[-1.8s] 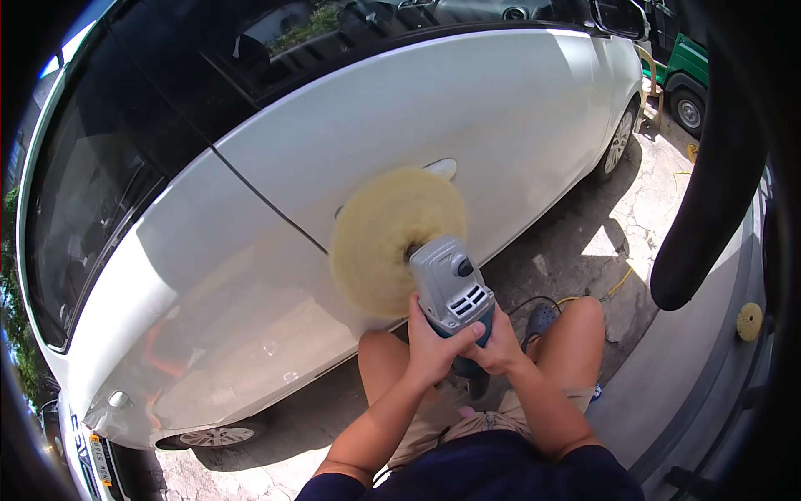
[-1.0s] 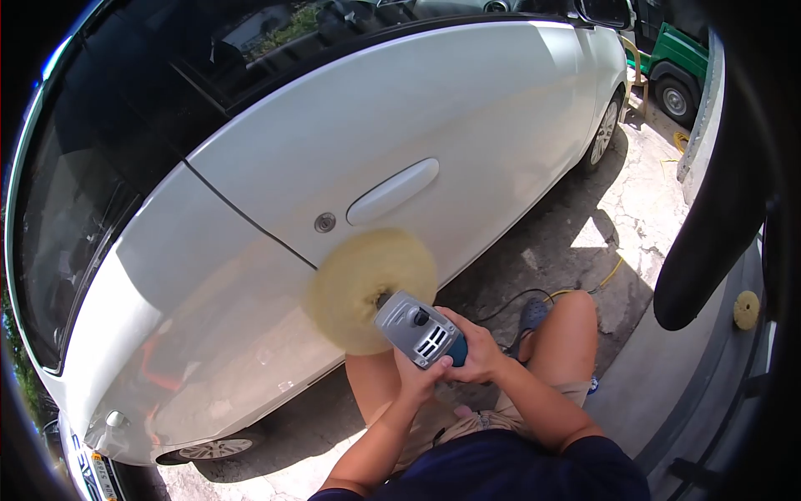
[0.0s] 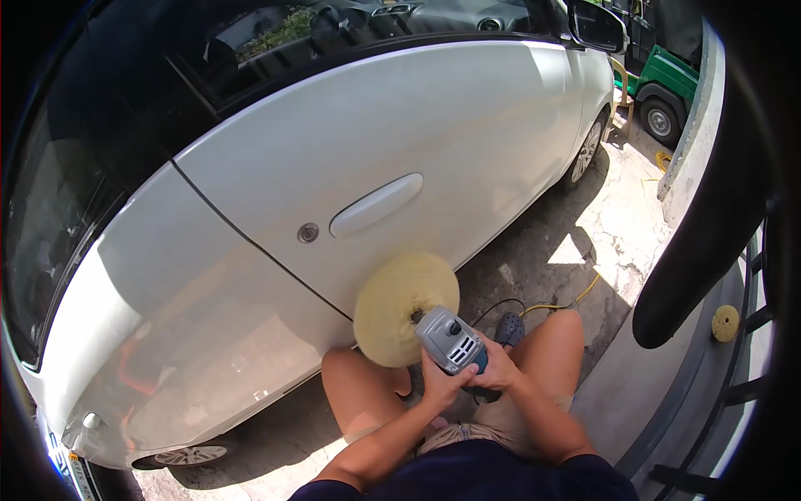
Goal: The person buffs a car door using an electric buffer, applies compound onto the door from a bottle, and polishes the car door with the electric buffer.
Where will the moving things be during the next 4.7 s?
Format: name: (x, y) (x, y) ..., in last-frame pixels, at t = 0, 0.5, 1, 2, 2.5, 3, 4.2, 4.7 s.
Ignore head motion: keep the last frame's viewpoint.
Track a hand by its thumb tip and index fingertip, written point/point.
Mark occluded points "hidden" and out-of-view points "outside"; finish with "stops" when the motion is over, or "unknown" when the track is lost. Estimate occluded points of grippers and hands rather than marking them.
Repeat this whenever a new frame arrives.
teal and silver electric buffer with wool pad: (444, 338) (358, 416) (331, 430) (353, 422) stops
blue compound bottle: (568, 402) (568, 402) (568, 402) (568, 402) (568, 402) (559, 402) (416, 229) (389, 208)
left hand: (475, 365)/(442, 331) (408, 452)/(367, 402) (380, 455)/(362, 403) (395, 445)/(377, 397) (383, 440)/(372, 404) stops
right hand: (460, 380)/(459, 328) (415, 447)/(411, 401) (409, 423)/(390, 380) (455, 316)/(452, 303) (577, 364)/(586, 362) (551, 403)/(569, 385) (509, 205)/(498, 148) (486, 179)/(476, 141)

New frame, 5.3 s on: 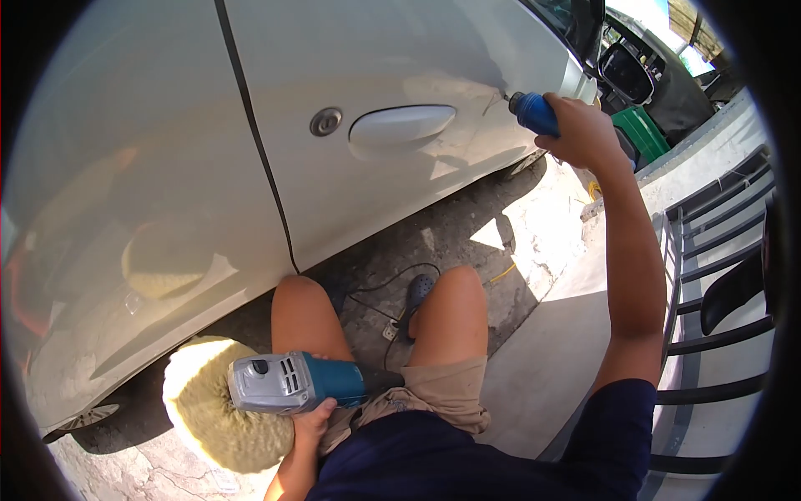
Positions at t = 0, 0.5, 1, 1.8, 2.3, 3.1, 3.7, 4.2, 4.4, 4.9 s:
teal and silver electric buffer with wool pad: (283, 382) (283, 382) (283, 381) (285, 378) (285, 374) (292, 377) (527, 230) (471, 207) (456, 226) (538, 171)
blue compound bottle: (551, 121) (549, 171) (556, 122) (558, 172) (500, 359) hidden hidden hidden hidden hidden
left hand: (335, 402)/(305, 357) (337, 402)/(305, 356) (337, 402)/(308, 356) (340, 400)/(314, 353) (339, 404)/(314, 352) (340, 406)/(321, 360) (544, 286)/(536, 252) (511, 252)/(476, 206) (484, 263)/(458, 216) (546, 204)/(525, 165)
right hand: (544, 140)/(550, 102) (522, 175)/(533, 136) (546, 136)/(555, 109) (545, 166)/(569, 142) (486, 358)/(504, 349) (475, 353)/(482, 350) (468, 332)/(461, 314) (438, 288)/(439, 281) (425, 300)/(427, 291) (491, 238)/(488, 242)

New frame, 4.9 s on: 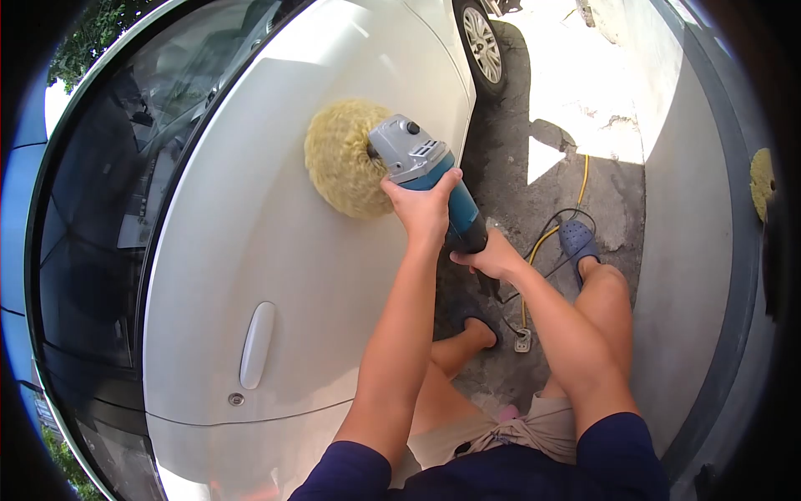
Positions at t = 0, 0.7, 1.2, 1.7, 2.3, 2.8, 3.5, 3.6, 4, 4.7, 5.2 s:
teal and silver electric buffer with wool pad: (413, 153) (387, 271) (436, 72) (424, 84) (387, 161) (349, 271) (360, 270) (361, 275) (402, 285) (427, 104) (432, 67)
left hand: (453, 170)/(398, 169) (436, 275)/(378, 264) (473, 89)/(423, 95) (464, 100)/(410, 109) (437, 171)/(374, 177) (406, 276)/(350, 269) (415, 275)/(365, 263) (417, 279)/(366, 267) (446, 291)/(395, 279) (460, 121)/(414, 121) (463, 83)/(415, 92)
right hand: (452, 258)/(463, 255) (453, 320)/(456, 304) (459, 173)/(465, 177) (459, 196)/(465, 197) (442, 277)/(452, 275) (439, 336)/(442, 320) (454, 333)/(452, 307) (455, 336)/(452, 308) (459, 343)/(456, 285) (460, 210)/(467, 208) (475, 152)/(474, 172)

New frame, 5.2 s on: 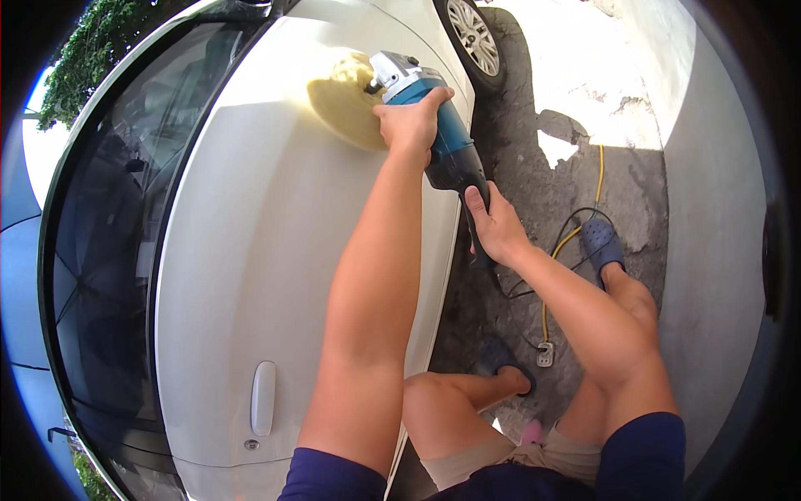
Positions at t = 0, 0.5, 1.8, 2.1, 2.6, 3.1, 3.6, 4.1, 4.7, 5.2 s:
teal and silver electric buffer with wool pad: (405, 83) (383, 135) (355, 296) (357, 276) (375, 190) (412, 86) (419, 64) (417, 69) (411, 87) (408, 102)
left hand: (446, 96)/(394, 113) (434, 149)/(374, 160) (404, 305)/(366, 287) (407, 286)/(367, 269) (429, 198)/(377, 195) (452, 83)/(416, 95) (455, 66)/(421, 81) (454, 70)/(419, 86) (452, 88)/(414, 103) (450, 103)/(411, 116)
right hand: (467, 185)/(471, 201) (467, 257)/(475, 249) (482, 315)/(471, 303) (486, 304)/(475, 291) (496, 261)/(492, 248) (506, 160)/(507, 184) (498, 141)/(499, 163) (496, 148)/(501, 168) (503, 171)/(506, 187) (501, 193)/(508, 207)

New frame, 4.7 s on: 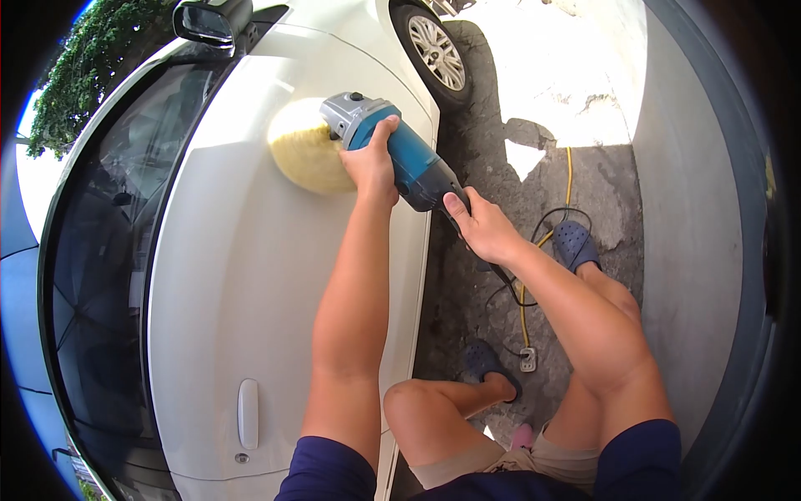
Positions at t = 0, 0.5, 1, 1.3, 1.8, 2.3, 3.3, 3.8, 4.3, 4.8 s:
teal and silver electric buffer with wool pad: (358, 121) (354, 137) (349, 148) (347, 152) (334, 161) (296, 273) (284, 352) (271, 331) (208, 429) (271, 188)
left hand: (395, 118)/(366, 134) (392, 134)/(362, 147) (386, 150)/(356, 161) (379, 155)/(353, 160) (378, 156)/(340, 168) (338, 266)/(307, 261) (313, 345)/(289, 335) (302, 327)/(294, 314) (228, 438)/(238, 387) (311, 188)/(286, 204)
right hand: (445, 192)/(458, 205) (444, 214)/(460, 224) (444, 233)/(458, 235) (443, 238)/(457, 239) (449, 242)/(460, 238) (436, 320)/(442, 288) (433, 386)/(437, 338) (423, 382)/(441, 330) (366, 442)/(369, 378) (383, 298)/(407, 267)

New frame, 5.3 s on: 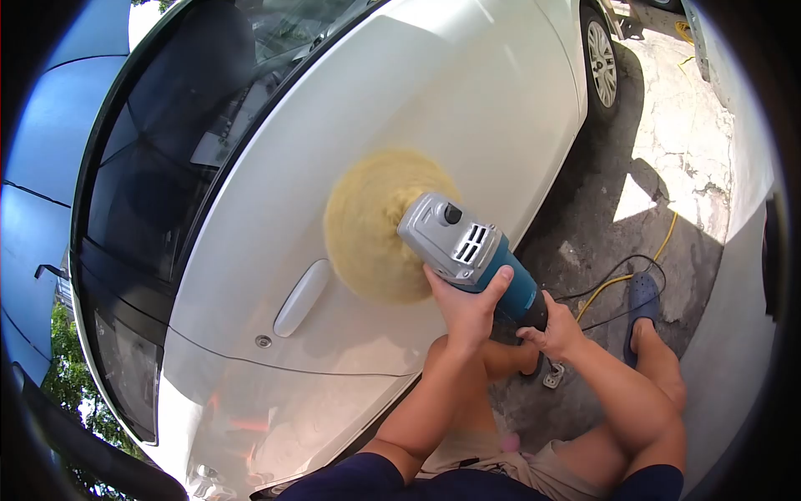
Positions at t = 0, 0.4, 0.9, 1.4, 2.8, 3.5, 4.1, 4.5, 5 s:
teal and silver electric buffer with wool pad: (458, 244) (452, 267) (457, 253) (445, 290) (536, 171) (455, 270) (442, 293) (436, 280) (455, 234)
left hand: (508, 265)/(450, 242) (500, 291)/(451, 258) (510, 273)/(469, 246) (499, 302)/(471, 276) (563, 202)/(518, 181) (496, 289)/(450, 263) (477, 313)/(456, 281) (471, 301)/(453, 270) (492, 258)/(465, 229)
right hand: (513, 335)/(530, 301) (499, 360)/(520, 329) (511, 344)/(529, 311) (516, 340)/(527, 310) (521, 270)/(554, 243) (488, 341)/(510, 294) (469, 333)/(479, 273) (472, 328)/(481, 260) (478, 295)/(496, 230)

